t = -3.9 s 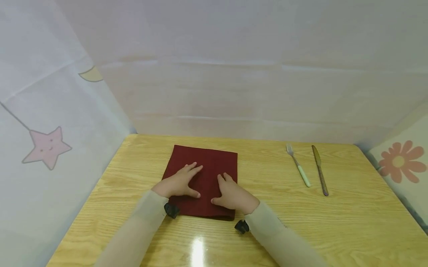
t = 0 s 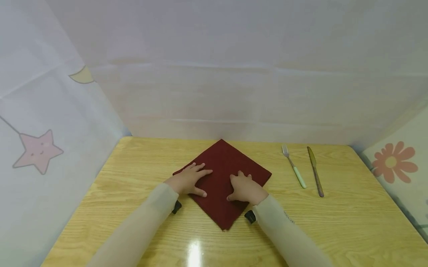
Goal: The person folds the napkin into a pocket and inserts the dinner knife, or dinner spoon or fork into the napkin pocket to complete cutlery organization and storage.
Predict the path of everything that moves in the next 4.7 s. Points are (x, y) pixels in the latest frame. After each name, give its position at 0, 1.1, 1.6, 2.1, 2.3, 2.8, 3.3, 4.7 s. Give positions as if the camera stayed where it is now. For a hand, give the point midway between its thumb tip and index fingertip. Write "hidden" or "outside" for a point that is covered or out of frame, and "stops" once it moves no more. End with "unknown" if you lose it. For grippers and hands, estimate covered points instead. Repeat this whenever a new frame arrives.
left hand: (204, 183) (209, 185) (213, 185) (215, 186) (218, 186) (223, 188) (231, 193) (217, 164)
right hand: (224, 188) (226, 185) (228, 188) (230, 185) (233, 178) (253, 174) (248, 175) (248, 154)

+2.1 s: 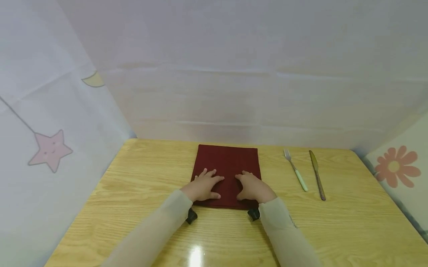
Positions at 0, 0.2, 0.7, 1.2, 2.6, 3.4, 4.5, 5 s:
left hand: (217, 187) (220, 187) (225, 189) (232, 194) (219, 166) (199, 149) (196, 149) (221, 173)
right hand: (231, 187) (235, 180) (254, 176) (249, 177) (250, 156) (240, 146) (233, 153) (228, 166)

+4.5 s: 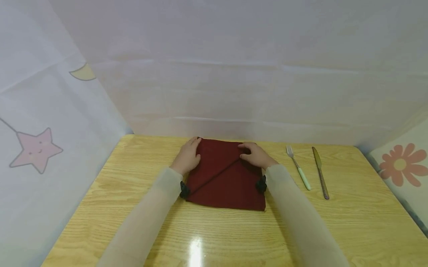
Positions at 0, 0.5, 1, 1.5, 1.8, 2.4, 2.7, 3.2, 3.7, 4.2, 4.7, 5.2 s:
left hand: (195, 147) (222, 172) (220, 176) (203, 190) (192, 198) (183, 204) (183, 203) (179, 163) (189, 150) (194, 149) (195, 144) (197, 143)
right hand: (234, 150) (228, 165) (228, 166) (237, 157) (239, 156) (225, 173) (207, 187) (192, 195) (185, 198) (190, 208) (187, 206) (187, 197)

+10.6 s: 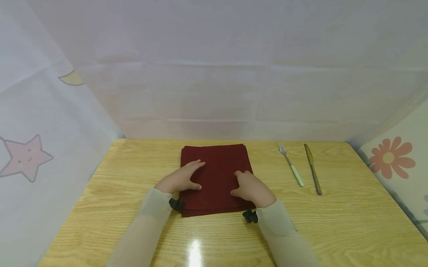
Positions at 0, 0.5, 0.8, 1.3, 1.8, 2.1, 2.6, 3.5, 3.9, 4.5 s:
dark red cloth napkin: (217, 179) (217, 179) (220, 180) (221, 179) (220, 179) (219, 177) (218, 174) (218, 175) (217, 175) (217, 170)
left hand: (198, 175) (199, 183) (204, 194) (201, 182) (199, 184) (200, 187) (202, 189) (184, 201) (177, 201) (181, 189)
right hand: (228, 183) (225, 184) (227, 180) (228, 178) (222, 198) (222, 189) (226, 181) (233, 188) (244, 199) (245, 192)

